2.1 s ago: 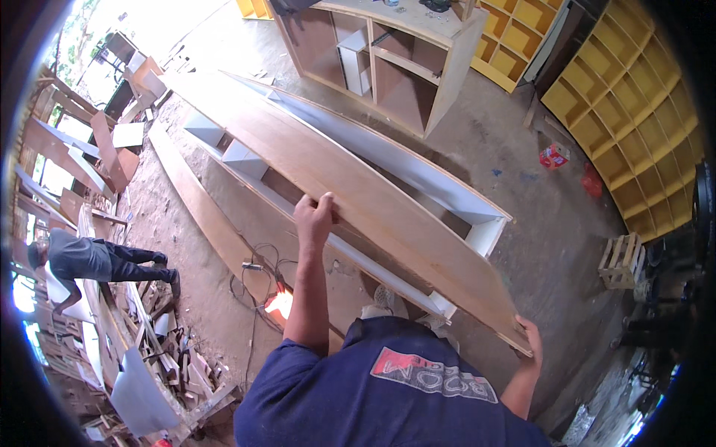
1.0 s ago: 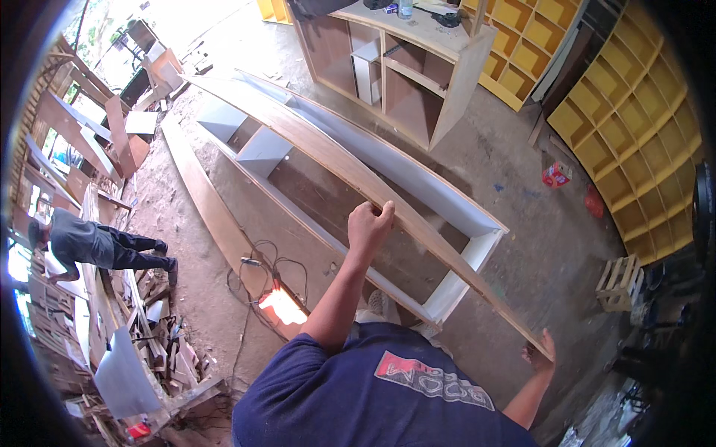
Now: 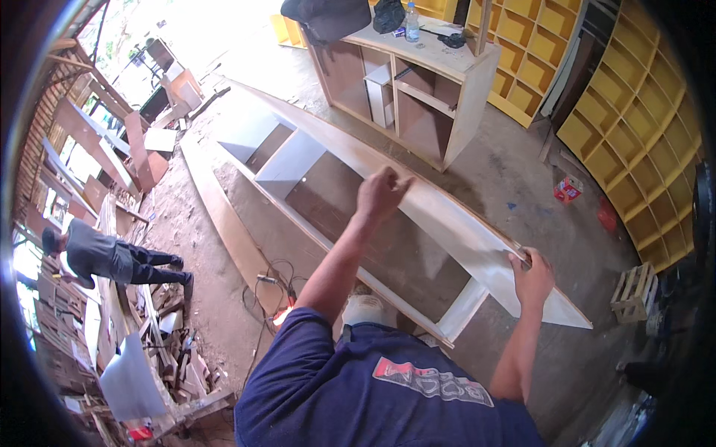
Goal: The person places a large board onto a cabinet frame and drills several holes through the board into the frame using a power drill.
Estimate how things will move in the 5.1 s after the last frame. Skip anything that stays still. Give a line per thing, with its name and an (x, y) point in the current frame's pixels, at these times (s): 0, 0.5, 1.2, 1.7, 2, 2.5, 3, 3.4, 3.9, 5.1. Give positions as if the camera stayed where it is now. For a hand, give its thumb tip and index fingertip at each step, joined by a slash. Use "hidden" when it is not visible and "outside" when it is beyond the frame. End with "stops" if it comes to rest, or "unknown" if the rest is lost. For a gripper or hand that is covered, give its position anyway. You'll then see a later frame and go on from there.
large plywood board with one white face: (397, 196) (385, 177) (400, 181) (526, 265) (596, 289) (660, 267) (691, 243) (692, 222) (689, 167) (653, 93)
left hand: (412, 181)/(395, 180) (292, 111)/(290, 106) (309, 105)/(305, 96) (558, 235)/(534, 185) (676, 273)/(669, 234) unknown
right hand: (513, 259)/(527, 251) (515, 269)/(534, 258) (580, 347)/(601, 341) (548, 356)/(527, 347) (572, 368)/(574, 339) (626, 380)/(631, 354) unknown

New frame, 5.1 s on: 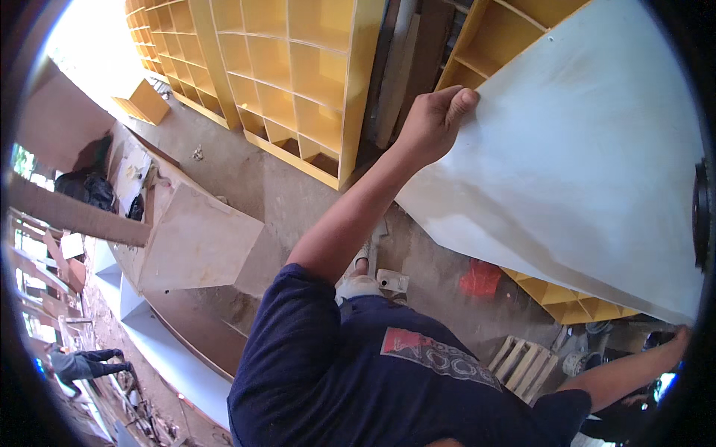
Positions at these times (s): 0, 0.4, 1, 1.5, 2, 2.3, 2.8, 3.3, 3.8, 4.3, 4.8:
large plywood board with one white face: (587, 168) (574, 127) (619, 102) (580, 87) (505, 138) stops
left hand: (474, 94)/(464, 111) (452, 100)/(444, 117) (427, 145)/(425, 144) (343, 310)/(334, 316) (355, 360)/(351, 361) (363, 408)/(361, 410) outside outside outside outside outside

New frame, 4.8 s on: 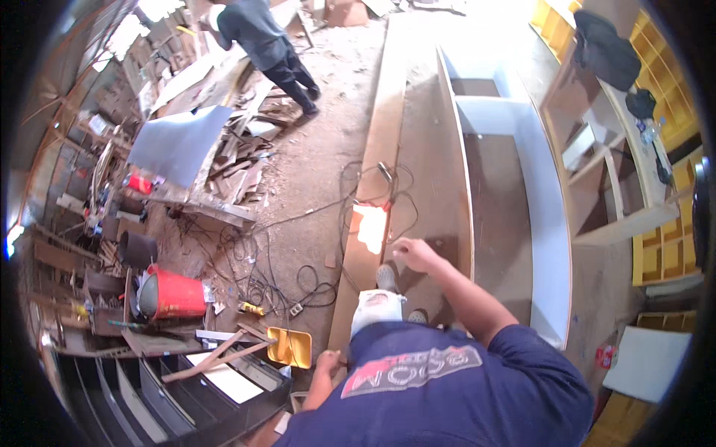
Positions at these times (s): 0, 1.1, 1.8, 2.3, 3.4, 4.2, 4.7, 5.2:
long plywood cabinet frame with white interior: (501, 173) (501, 173) (501, 173) (501, 173) (501, 173) (501, 173) (492, 161) (491, 164)
left hand: (341, 352)/(339, 359) (369, 139)/(364, 144) (406, 61)/(403, 65) (390, 65)/(386, 68) (434, 87)/(431, 90) (450, 90)/(454, 99) (460, 95)/(460, 102) (458, 104)/(460, 120)
right hand: (399, 255)/(398, 249) (470, 123)/(473, 130) (484, 102)/(482, 118) (477, 106)/(477, 116) (447, 119)/(452, 121) (461, 113)/(462, 116) (501, 92)/(498, 93) (522, 85)/(520, 89)

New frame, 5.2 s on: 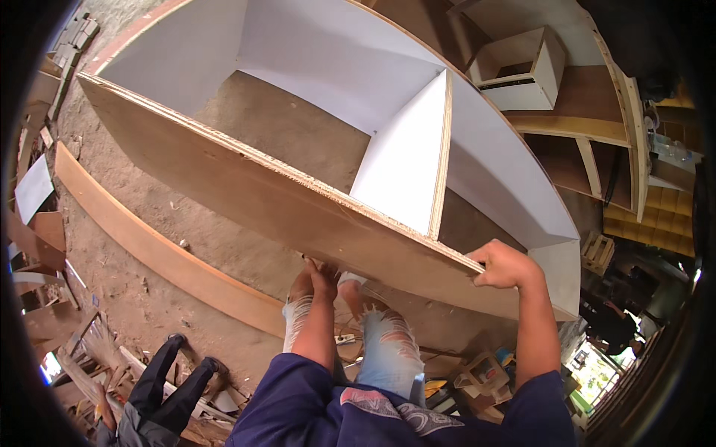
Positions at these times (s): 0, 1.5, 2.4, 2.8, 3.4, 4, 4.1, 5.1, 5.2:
long plywood cabinet frame with white interior: (369, 179) (385, 169) (447, 184) (448, 149) (428, 136) (530, 228) stops
left hand: (307, 258)/(327, 254) (299, 274)/(320, 253) (287, 244)/(307, 233) (312, 191)/(337, 197) (329, 183)/(341, 192) (339, 169)/(324, 198) (340, 170)/(319, 200) (426, 336)/(417, 321) (431, 327)/(422, 314)
right hand: (478, 282)/(463, 266) (497, 157)/(517, 168) (478, 113)/(489, 129) (484, 67)/(491, 80) (488, 61)/(504, 63) (411, 314)/(424, 300) (405, 326)/(413, 315) (356, 395)/(351, 393) (356, 395)/(351, 393)

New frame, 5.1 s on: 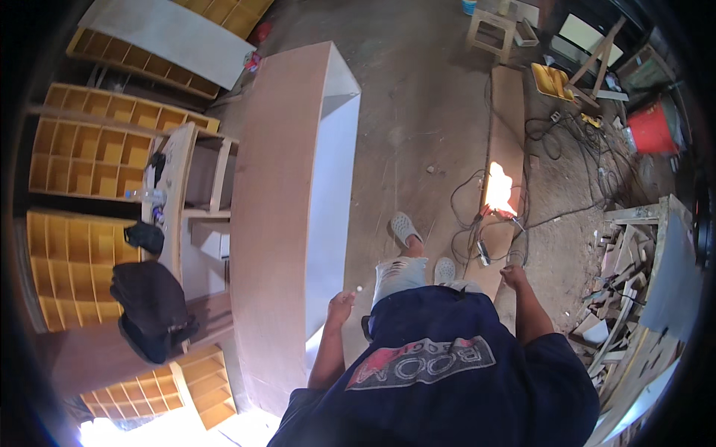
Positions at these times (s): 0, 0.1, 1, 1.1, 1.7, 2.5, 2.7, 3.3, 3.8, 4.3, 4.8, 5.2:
orange corded power drill: (499, 211) (499, 211) (499, 211) (499, 211) (496, 203) (491, 174) (498, 159) (409, 52) (349, 34) (345, 30) (319, 8) (309, 13)
left hand: (354, 294)/(352, 296) (355, 282)/(354, 285) (491, 207)/(492, 198) (491, 206)/(492, 199) (490, 195)/(492, 190) (396, 172)/(394, 165) (338, 184)/(333, 182) (347, 89)/(340, 91) (337, 56)/(317, 49) (340, 55)/(319, 50) (315, 9)/(309, 15) (305, 8)/(309, 10)
right hand: (499, 272)/(503, 271) (501, 270)/(504, 270) (487, 220)/(487, 222) (486, 218)/(486, 225) (482, 203)/(486, 204) (479, 188)/(485, 187) (493, 172)/(499, 171) (417, 52)/(420, 50) (350, 21)/(351, 23) (347, 17)/(345, 18) (328, 5)/(319, 11) (321, 8)/(314, 13)

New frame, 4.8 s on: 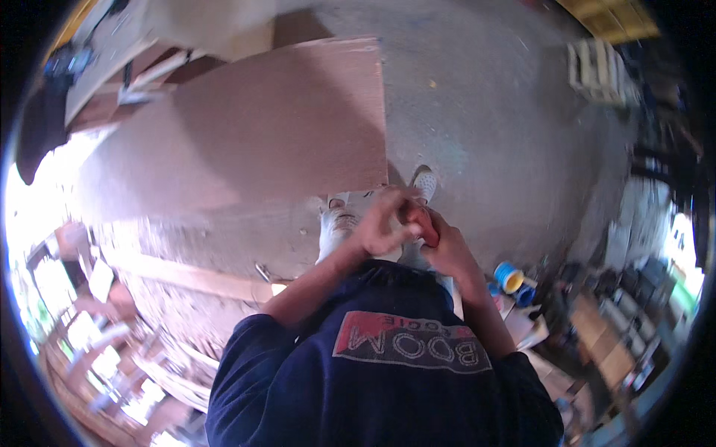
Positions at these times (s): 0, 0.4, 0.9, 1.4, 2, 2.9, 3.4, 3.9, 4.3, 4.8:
orange corded power drill: (422, 222) (406, 210) (374, 217) (370, 225) (367, 224) (371, 217) (366, 221) (387, 219) (425, 198) (425, 200)
left hand: (413, 224)/(415, 196) (431, 196)/(425, 202) (408, 203)/(408, 206) (409, 212)/(408, 215) (416, 215)/(412, 217) (411, 198)/(407, 205) (405, 205)/(402, 211) (419, 215)/(413, 209) (386, 182)/(381, 178) (380, 169)/(373, 175)
right hand: (424, 241)/(428, 208) (426, 221)/(424, 199) (416, 226)/(411, 203) (419, 231)/(416, 210) (425, 232)/(421, 209) (418, 218)/(416, 196) (425, 217)/(415, 194) (429, 226)/(423, 198) (452, 213)/(450, 188) (449, 216)/(443, 185)

